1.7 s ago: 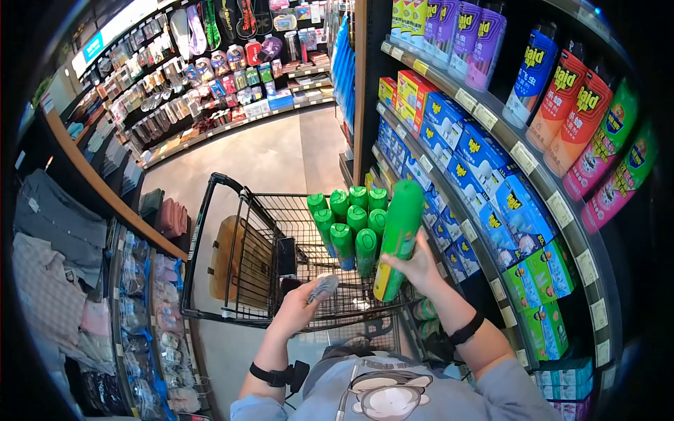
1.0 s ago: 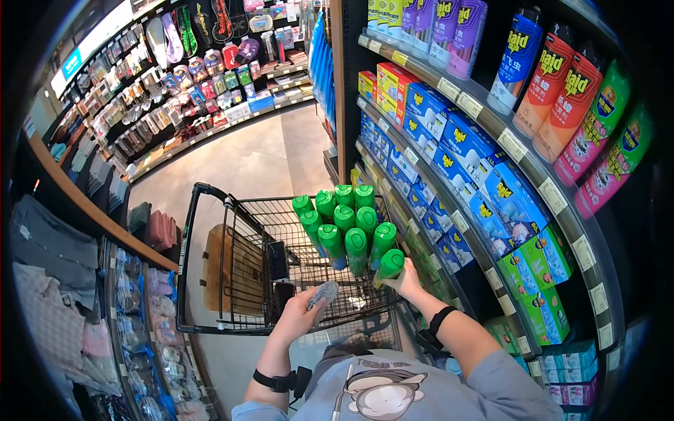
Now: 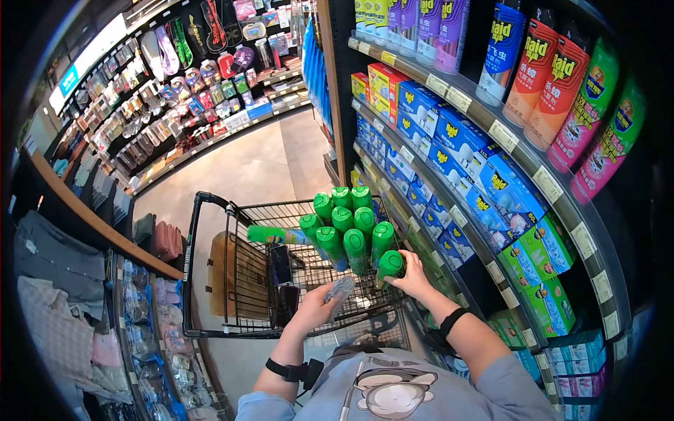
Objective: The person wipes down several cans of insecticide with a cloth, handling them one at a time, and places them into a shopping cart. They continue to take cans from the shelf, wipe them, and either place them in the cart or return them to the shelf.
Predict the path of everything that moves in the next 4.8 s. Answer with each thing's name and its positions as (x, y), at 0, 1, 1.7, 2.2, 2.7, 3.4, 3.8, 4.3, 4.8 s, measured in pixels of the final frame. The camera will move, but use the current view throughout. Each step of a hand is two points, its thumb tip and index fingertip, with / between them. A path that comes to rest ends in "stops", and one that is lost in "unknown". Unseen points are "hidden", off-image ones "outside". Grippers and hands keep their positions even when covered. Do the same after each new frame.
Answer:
white cloth with gray edging: (340, 289) (364, 267) hidden hidden hidden hidden (594, 193) (571, 206) (546, 219)
green and yellow insecticide can: (390, 266) (415, 254) stops
green and yellow insecticide can: hidden hidden hidden hidden hidden hidden (566, 262) (542, 269) (519, 275)
left hand: (341, 297)/(342, 285) (361, 263)/(363, 253) unknown
right hand: (385, 280)/(401, 251) (430, 285)/(447, 251) unknown

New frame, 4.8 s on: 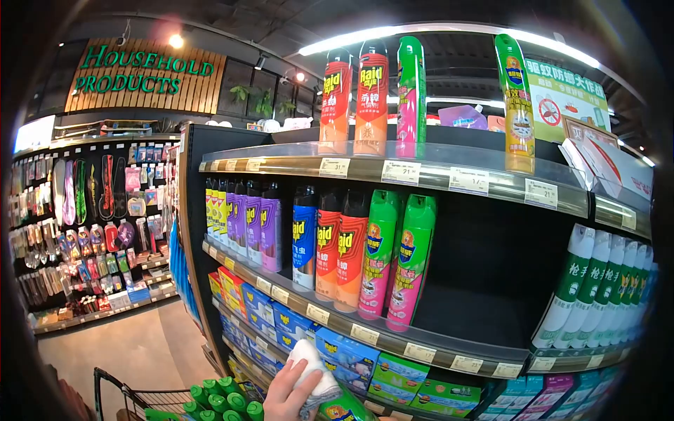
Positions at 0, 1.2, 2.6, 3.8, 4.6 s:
white cloth with gray edging: (313, 376) (286, 387) (325, 402) (345, 417) (319, 403)
green and yellow insecticide can: (345, 408) (331, 395) (387, 371) (410, 412) outside
left hand: (311, 396)/(318, 373) (305, 409)/(287, 378) (325, 411)/(339, 406) outside/(354, 416) outside/(320, 393)
right hand: outside/(378, 420) outside/(353, 417) (350, 414)/(380, 395) outside/(415, 394) outside/(348, 420)

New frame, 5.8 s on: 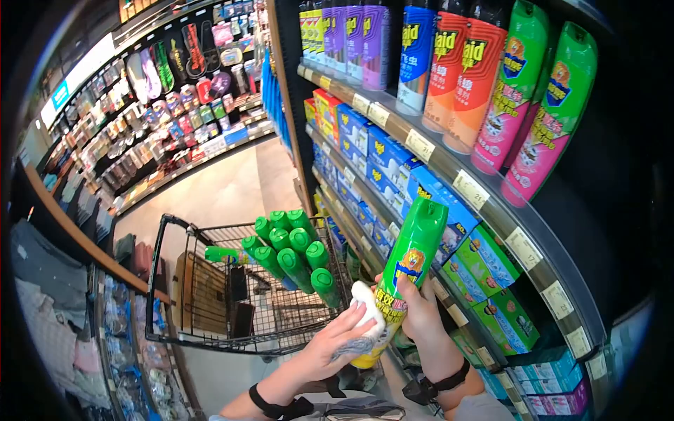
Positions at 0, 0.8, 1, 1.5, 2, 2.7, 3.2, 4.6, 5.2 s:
white cloth with gray edging: (363, 319) (288, 299) (228, 246) (275, 266) (244, 290) (248, 296) (262, 297) (307, 303) (301, 303)
green and yellow insecticide can: (400, 282) (350, 265) (327, 257) (329, 235) (345, 237) (338, 247) (291, 272) (321, 306) (322, 308)
left hand: (359, 353)/(372, 322) (284, 312)/(295, 292) (228, 248)/(236, 236) (284, 307)/(295, 275) (248, 313)/(251, 289) (243, 287)/(250, 284) (277, 313)/(258, 278) (310, 317)/(309, 298) (304, 315)/(303, 295)
right hand: (399, 279)/(394, 263) (359, 251)/(335, 233) (301, 250)/(308, 235) (345, 223)/(301, 220) (363, 218)/(331, 212) (307, 254)/(329, 229) (249, 293)/(277, 261) (310, 315)/(308, 284) (322, 314)/(323, 289)

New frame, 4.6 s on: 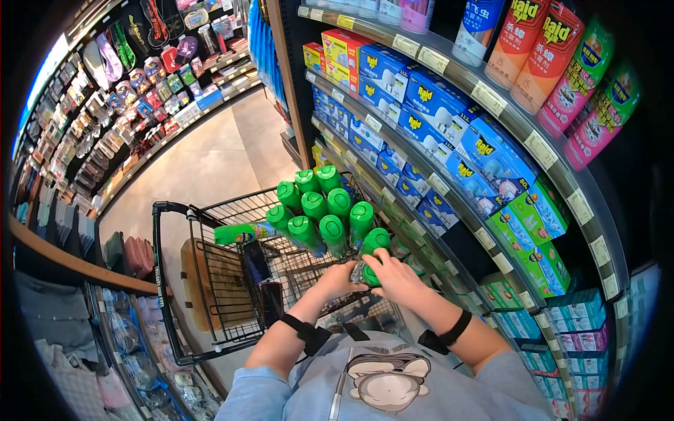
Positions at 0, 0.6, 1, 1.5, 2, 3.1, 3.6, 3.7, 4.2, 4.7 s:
white cloth with gray edging: (358, 274) (353, 275) (331, 269) (478, 221) hidden hidden hidden hidden (324, 60) (290, 187)
green and yellow insecticide can: hidden hidden hidden hidden hidden hidden hidden (617, 173) (403, 244) (382, 239)
left hand: (366, 289)/(357, 266) (362, 289)/(351, 265) (341, 290)/(329, 268) (486, 250)/(486, 207) unknown
right hand: (376, 289)/(370, 255) (397, 286)/(394, 258) (419, 281)/(418, 252) (542, 282)/(541, 253) unknown

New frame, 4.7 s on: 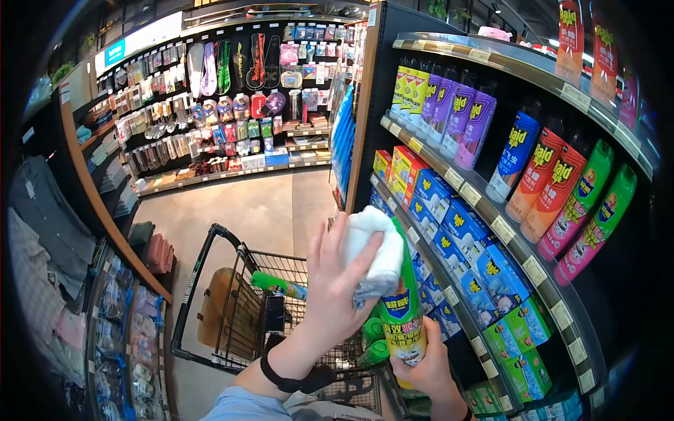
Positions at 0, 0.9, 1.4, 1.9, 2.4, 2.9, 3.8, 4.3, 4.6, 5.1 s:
white cloth with gray edging: (372, 253) (463, 330) (410, 347) (408, 356) (385, 371) (360, 290) (297, 334) (292, 303) (302, 308) (308, 295)
green and yellow insecticide can: (401, 305) (475, 297) (536, 303) (489, 307) (499, 326) (412, 307) (364, 275) (350, 272) (357, 285) (325, 304)
left hand: (370, 281)/(378, 240) (452, 358)/(478, 321) (414, 345)/(419, 341) (416, 336)/(422, 338) (415, 337)/(421, 347) (363, 301)/(363, 285) (297, 342)/(305, 328) (306, 327)/(312, 302) (310, 332)/(307, 296) (297, 297)/(312, 288)
right hand: (390, 361)/(419, 318) (467, 336)/(470, 315) (500, 342)/(511, 307) (453, 347)/(485, 306) (477, 358)/(470, 315) (421, 314)/(410, 305) (377, 268)/(356, 268) (375, 262)/(359, 252) (400, 266)/(390, 257) (310, 314)/(331, 291)

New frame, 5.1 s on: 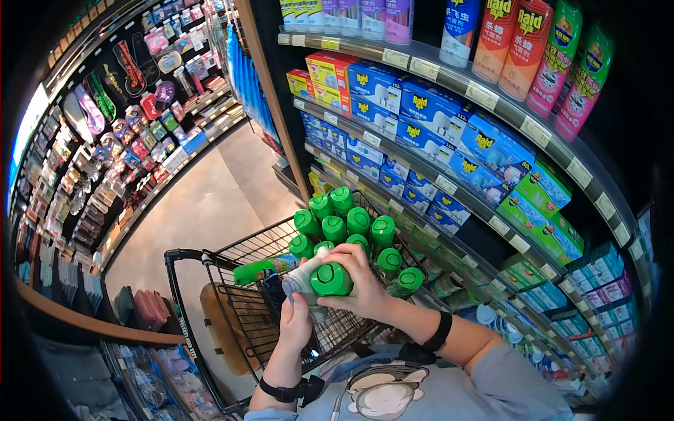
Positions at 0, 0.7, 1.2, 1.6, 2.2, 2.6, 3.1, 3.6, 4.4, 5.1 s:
white cloth with gray edging: (304, 279) (301, 297) (303, 298) (322, 290) (326, 287) (332, 288) (339, 291) (333, 290) (430, 206) (452, 217)
green and yellow insecticide can: (331, 281) (361, 283) (363, 270) (368, 271) (364, 276) (364, 274) (364, 276) (368, 274) (368, 274) hidden
left hand: (293, 293)/(302, 265) (281, 292)/(296, 282) (287, 292)/(303, 284) (311, 282)/(324, 277) (316, 277)/(330, 273) (322, 276)/(336, 277) (332, 279)/(345, 280) (326, 277)/(338, 278) (384, 186)/(405, 170) (436, 210)/(420, 190)
right hand: (321, 301)/(328, 260) (357, 297)/(356, 272) (359, 283)/(360, 257) (363, 281)/(368, 251) (367, 284)/(373, 248) (369, 285)/(361, 261) (363, 288)/(362, 258) (386, 282)/(385, 244) (571, 187)/(589, 165) (583, 87)/(601, 89)

